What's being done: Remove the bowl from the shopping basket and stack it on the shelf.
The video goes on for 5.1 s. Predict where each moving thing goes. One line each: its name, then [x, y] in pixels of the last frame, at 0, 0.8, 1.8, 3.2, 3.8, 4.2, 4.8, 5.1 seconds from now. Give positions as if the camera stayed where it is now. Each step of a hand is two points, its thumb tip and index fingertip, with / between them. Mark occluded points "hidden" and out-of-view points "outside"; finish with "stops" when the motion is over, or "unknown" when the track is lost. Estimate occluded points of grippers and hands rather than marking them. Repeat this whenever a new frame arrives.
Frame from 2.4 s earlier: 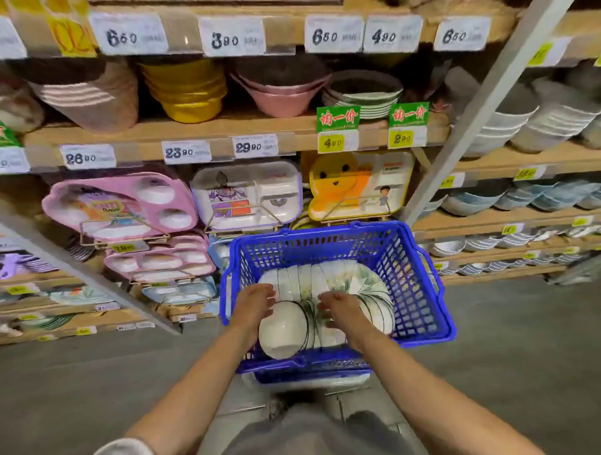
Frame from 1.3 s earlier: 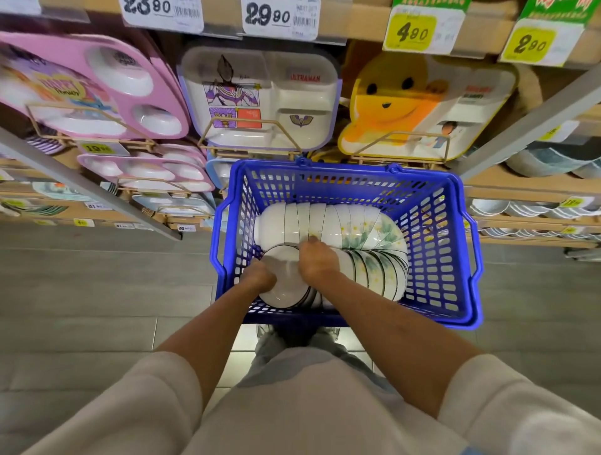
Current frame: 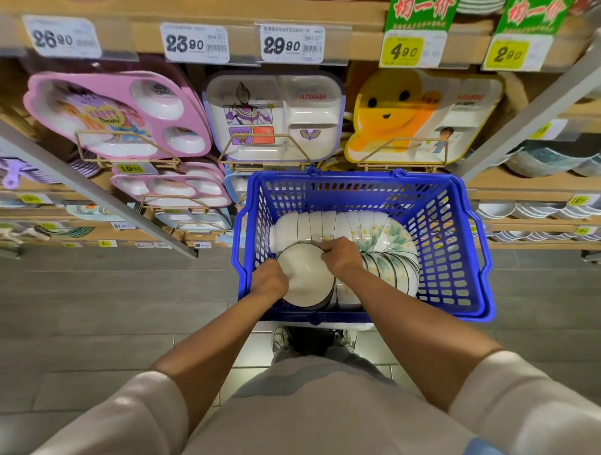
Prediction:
white floral bowl with dark rim: [306, 275] [324, 201] outside outside outside outside outside outside
left hand: [276, 277]/[272, 272] [284, 189]/[284, 199] outside outside outside outside outside outside
right hand: [329, 254]/[319, 244] [354, 195]/[345, 175] outside outside outside outside outside outside

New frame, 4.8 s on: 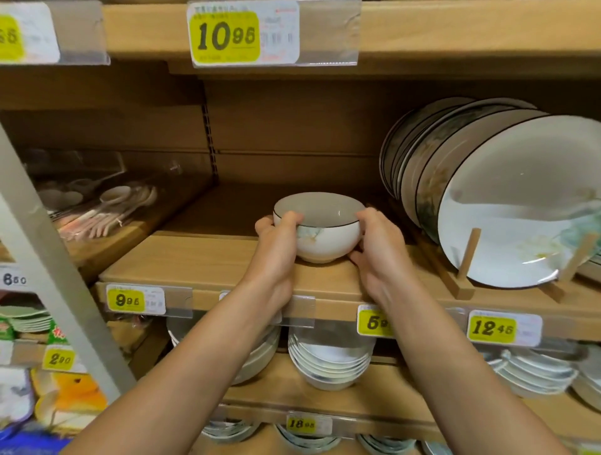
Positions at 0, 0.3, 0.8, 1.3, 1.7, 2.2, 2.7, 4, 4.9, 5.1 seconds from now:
white floral bowl with dark rim: [319, 227] [325, 227] [322, 226] [310, 225] [313, 227] [331, 234] [335, 243] [328, 242] [323, 189] [323, 184]
left hand: [297, 215]/[286, 215] [281, 205]/[284, 199] [295, 213]/[280, 211] [279, 207]/[285, 207] [277, 212]/[278, 214] [289, 208]/[291, 207] [291, 209]/[288, 212] [292, 236]/[282, 216] [301, 178]/[302, 178] [303, 173]/[304, 174]
right hand: [355, 216]/[347, 212] [364, 208]/[365, 203] [361, 214]/[355, 208] [360, 215]/[355, 213] [357, 201]/[370, 199] [366, 206]/[355, 207] [359, 213]/[344, 212] [347, 245]/[369, 209] [328, 180]/[342, 179] [328, 175]/[340, 174]

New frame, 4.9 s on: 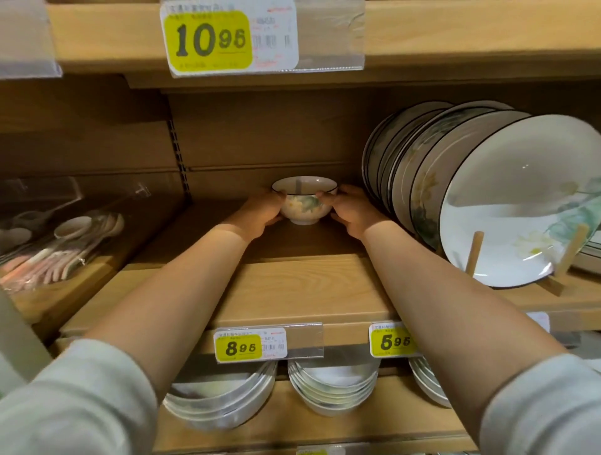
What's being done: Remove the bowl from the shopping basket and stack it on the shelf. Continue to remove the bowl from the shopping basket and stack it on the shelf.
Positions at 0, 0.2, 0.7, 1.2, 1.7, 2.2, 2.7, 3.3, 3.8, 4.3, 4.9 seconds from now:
left hand: [284, 190]/[284, 191] [285, 185]/[285, 186] [283, 181]/[289, 181] [281, 177]/[286, 181] [222, 216]/[235, 211] unknown
right hand: [313, 191]/[325, 188] [311, 186]/[323, 184] [312, 183]/[317, 180] [325, 180]/[325, 184] [327, 201]/[325, 195] outside outside outside unknown

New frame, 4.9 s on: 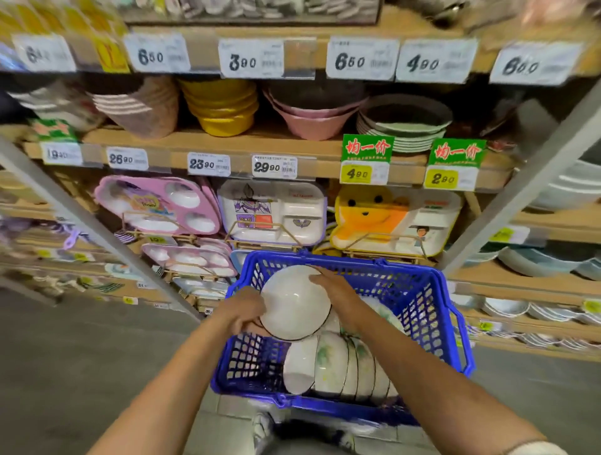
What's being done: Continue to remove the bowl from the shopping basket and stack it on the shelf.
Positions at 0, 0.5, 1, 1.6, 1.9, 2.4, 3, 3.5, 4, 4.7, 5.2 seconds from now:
white floral bowl with dark rim: [295, 302] [340, 230] [543, 248] outside outside outside outside outside outside outside outside
left hand: [262, 310]/[269, 310] [287, 211]/[303, 213] [478, 190]/[518, 190] outside outside outside outside outside outside outside outside
right hand: [309, 278]/[302, 270] [378, 204]/[370, 194] outside outside outside outside outside outside outside outside outside

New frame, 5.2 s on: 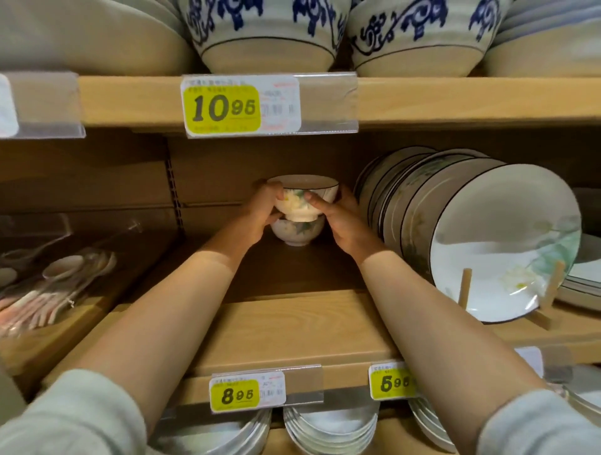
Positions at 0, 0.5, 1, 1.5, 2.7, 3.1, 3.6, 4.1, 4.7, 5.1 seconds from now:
white floral bowl with dark rim: [302, 197] [298, 201] [297, 209] [297, 207] stops
left hand: [282, 198]/[282, 188] [275, 199]/[285, 198] [279, 210]/[287, 211] [282, 208]/[289, 208] [275, 209]/[282, 209] [239, 229]/[255, 229] outside unknown
right hand: [304, 199]/[319, 183] [297, 201]/[310, 190] [297, 209]/[309, 196] [299, 210]/[310, 200] [322, 186]/[324, 194] [342, 218]/[314, 227] [344, 446]/[305, 453] outside unknown

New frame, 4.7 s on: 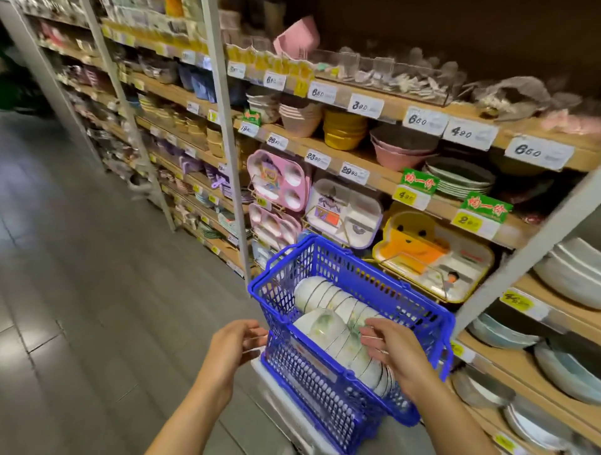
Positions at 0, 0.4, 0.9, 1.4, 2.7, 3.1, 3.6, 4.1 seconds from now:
white floral bowl with dark rim: [315, 326] [315, 326] [306, 335] [306, 339] [394, 218] [474, 260] outside outside
left hand: [249, 328]/[261, 326] [267, 273]/[276, 272] [297, 316]/[297, 320] [293, 324]/[292, 329] [376, 175]/[392, 182] [455, 187]/[479, 197] outside outside
right hand: [371, 324]/[362, 326] [335, 288]/[331, 293] [327, 315]/[335, 311] [330, 312]/[334, 311] [419, 211]/[421, 195] [521, 264]/[532, 251] outside unknown

